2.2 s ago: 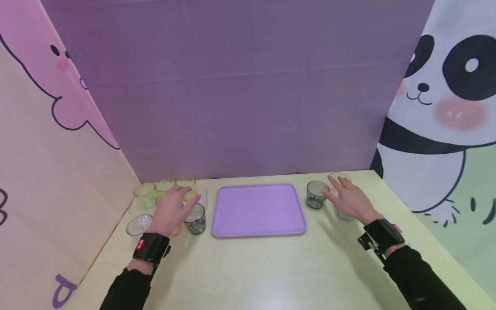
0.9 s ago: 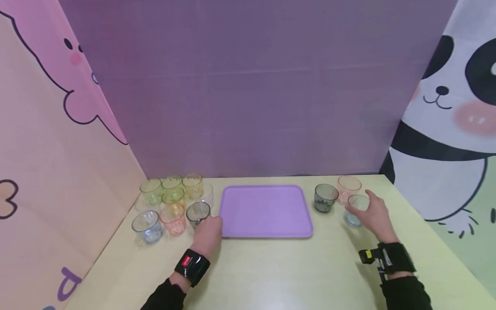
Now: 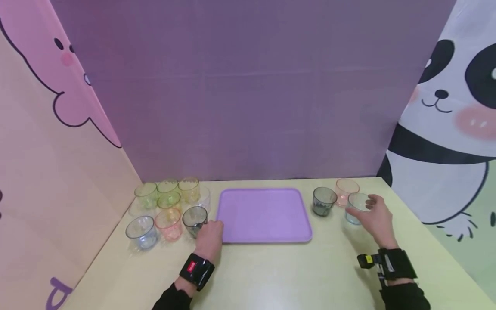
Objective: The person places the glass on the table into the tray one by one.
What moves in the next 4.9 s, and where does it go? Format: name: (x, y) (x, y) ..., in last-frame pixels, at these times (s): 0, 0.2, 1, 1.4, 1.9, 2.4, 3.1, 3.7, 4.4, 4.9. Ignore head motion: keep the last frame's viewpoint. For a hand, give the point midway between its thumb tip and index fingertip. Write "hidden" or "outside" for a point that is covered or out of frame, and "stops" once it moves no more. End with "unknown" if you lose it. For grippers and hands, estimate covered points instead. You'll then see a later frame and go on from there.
light blue glass: (357, 208) (352, 201) (288, 197) (289, 191) (292, 187) stops
right hand: (360, 200) (354, 192) (288, 190) (286, 183) (291, 181) (293, 181) (293, 179) (294, 173) (304, 166) (324, 172)

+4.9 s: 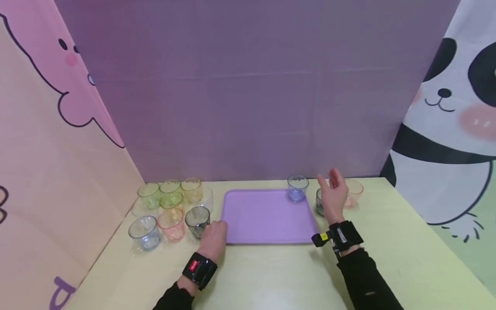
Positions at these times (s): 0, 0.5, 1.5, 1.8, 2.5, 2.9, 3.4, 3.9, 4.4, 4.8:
dark gray glass: (321, 202) (321, 202) (321, 202) (326, 201) (326, 201) (326, 199) (320, 198) (308, 199) (302, 203) (302, 203)
right hand: (327, 172) (337, 174) (329, 187) (328, 190) (327, 191) (324, 189) (319, 188) (306, 192) (300, 199) (299, 198)

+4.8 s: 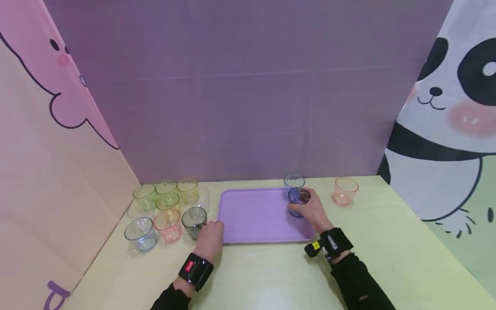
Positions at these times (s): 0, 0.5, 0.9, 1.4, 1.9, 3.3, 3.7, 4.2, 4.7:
right hand: (296, 198) (297, 197) (297, 197) (299, 193) (309, 183) (355, 183) (352, 183) (349, 183) (344, 183)

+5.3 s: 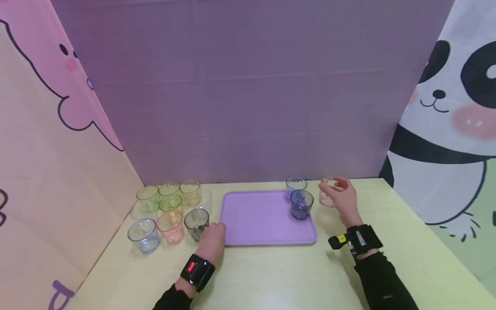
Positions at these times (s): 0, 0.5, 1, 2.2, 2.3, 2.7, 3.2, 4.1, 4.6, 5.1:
pink glass: (330, 192) (326, 196) (321, 199) (313, 216) (311, 217) (307, 222) stops
right hand: (331, 180) (324, 185) (319, 190) (310, 213) (310, 215) (306, 222) (306, 224) (313, 220) (326, 215) (317, 219)

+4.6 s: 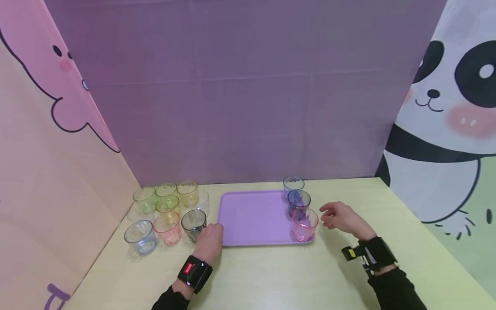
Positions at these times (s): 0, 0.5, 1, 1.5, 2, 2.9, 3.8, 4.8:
dark gray glass: (194, 225) (194, 225) (194, 225) (194, 225) (196, 225) (203, 213) (228, 205) (257, 193)
left hand: (220, 234) (219, 235) (217, 230) (208, 216) (203, 220) (207, 207) (234, 201) (263, 185)
right hand: (322, 215) (314, 219) (313, 219) (312, 220) stops

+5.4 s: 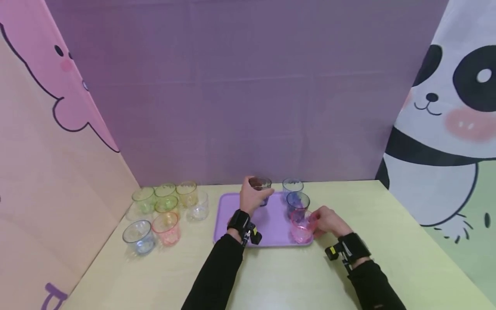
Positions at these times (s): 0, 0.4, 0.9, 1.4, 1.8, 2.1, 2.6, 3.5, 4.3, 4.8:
dark gray glass: (260, 192) (263, 192) (270, 192) stops
left hand: (266, 183) (267, 183) (273, 186) (273, 186) (272, 186) (272, 186) (271, 188) (246, 187) (219, 189) (207, 196)

